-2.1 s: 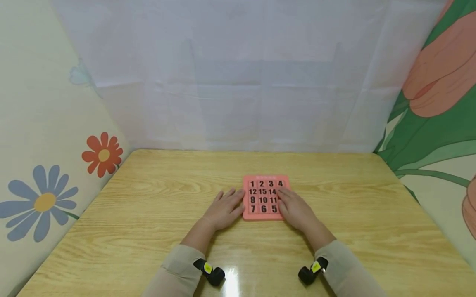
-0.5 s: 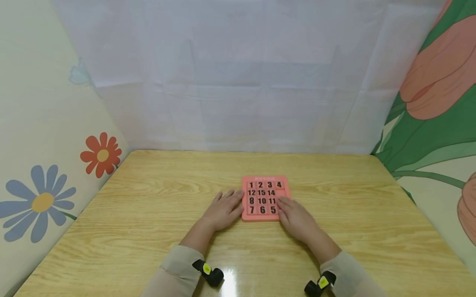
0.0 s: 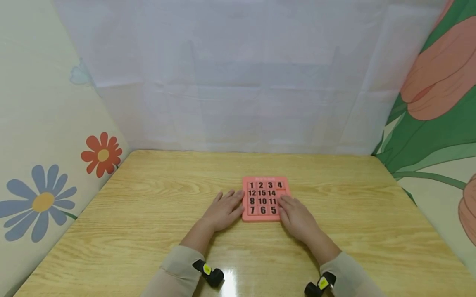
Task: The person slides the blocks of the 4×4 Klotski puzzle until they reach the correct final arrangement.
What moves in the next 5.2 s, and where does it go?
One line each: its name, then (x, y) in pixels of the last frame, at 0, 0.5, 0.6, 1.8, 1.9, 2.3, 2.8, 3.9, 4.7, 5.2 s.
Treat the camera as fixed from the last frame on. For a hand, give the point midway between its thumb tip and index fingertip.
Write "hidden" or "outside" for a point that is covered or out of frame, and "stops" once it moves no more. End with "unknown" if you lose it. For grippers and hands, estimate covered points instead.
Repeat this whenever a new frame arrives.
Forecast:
pink tile number 14: (271, 193) (272, 193) (271, 194) (278, 193) stops
right hand: (262, 203) (254, 196) (252, 195) (255, 197) (257, 197) (259, 197) (262, 195) (241, 196) (248, 196) (250, 196)

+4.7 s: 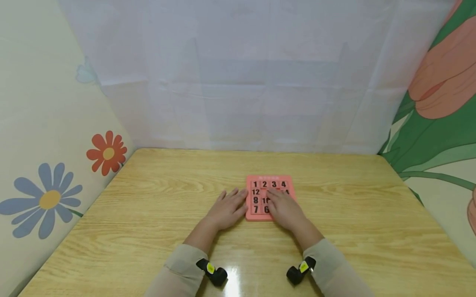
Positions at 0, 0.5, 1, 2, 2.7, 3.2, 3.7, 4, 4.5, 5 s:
pink tile number 12: (256, 192) (256, 192) (256, 192) (256, 193) (260, 192) (265, 193) stops
right hand: (251, 195) (254, 195) (257, 195) (237, 195) (241, 195) (247, 195) (247, 196) (243, 201) (240, 207) (240, 203)

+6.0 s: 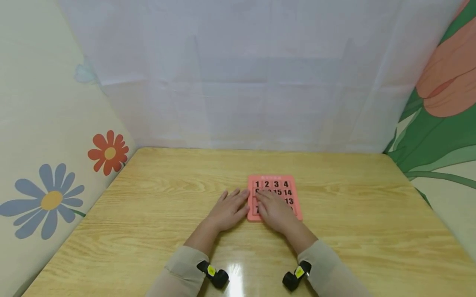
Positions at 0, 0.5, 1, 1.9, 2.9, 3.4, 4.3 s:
pink tile number 6: hidden hidden hidden hidden (269, 209) (265, 210) (259, 210)
right hand: (241, 197) (245, 212) (245, 215) (243, 207) (253, 215) (249, 215) (242, 215)

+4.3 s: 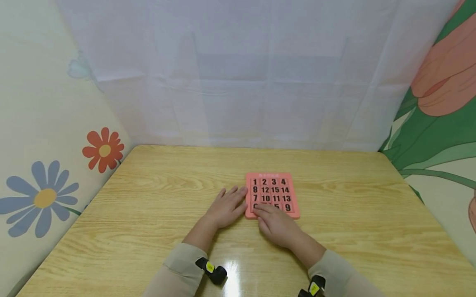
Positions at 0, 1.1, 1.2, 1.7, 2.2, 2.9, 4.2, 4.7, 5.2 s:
pink tile number 5: (277, 207) (277, 208) (276, 208) (270, 208) stops
pink tile number 9: (288, 208) (288, 208) (288, 208) (288, 208) (288, 208) hidden (284, 208) (278, 208) (277, 208)
right hand: (240, 212) (258, 213) (258, 213) (251, 213) (247, 213) (259, 210) (270, 211) (264, 212) (263, 211)

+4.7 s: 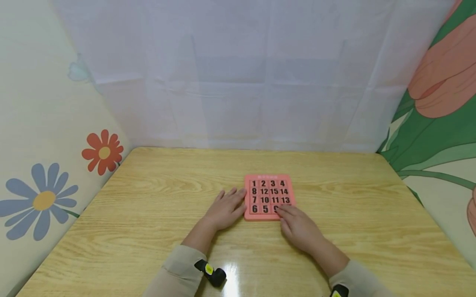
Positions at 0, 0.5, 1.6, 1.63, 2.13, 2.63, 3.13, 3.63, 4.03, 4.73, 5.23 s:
right hand: (263, 213) (262, 212) (266, 202) (265, 202) (266, 206) (266, 208) (267, 211) (270, 205) (268, 195) (266, 196) unknown

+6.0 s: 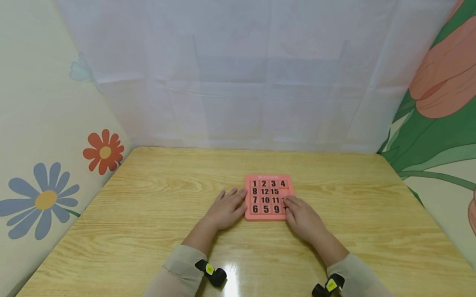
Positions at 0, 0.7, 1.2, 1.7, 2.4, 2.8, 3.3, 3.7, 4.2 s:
pink tile number 15: (274, 191) (274, 191) (275, 192) (276, 192) (284, 192) stops
pink tile number 12: (265, 191) (265, 191) (265, 192) (266, 192) (274, 192) stops
right hand: (268, 202) (254, 195) (247, 195) (248, 195) (257, 194) (259, 194) (244, 195) (233, 196) (235, 196)

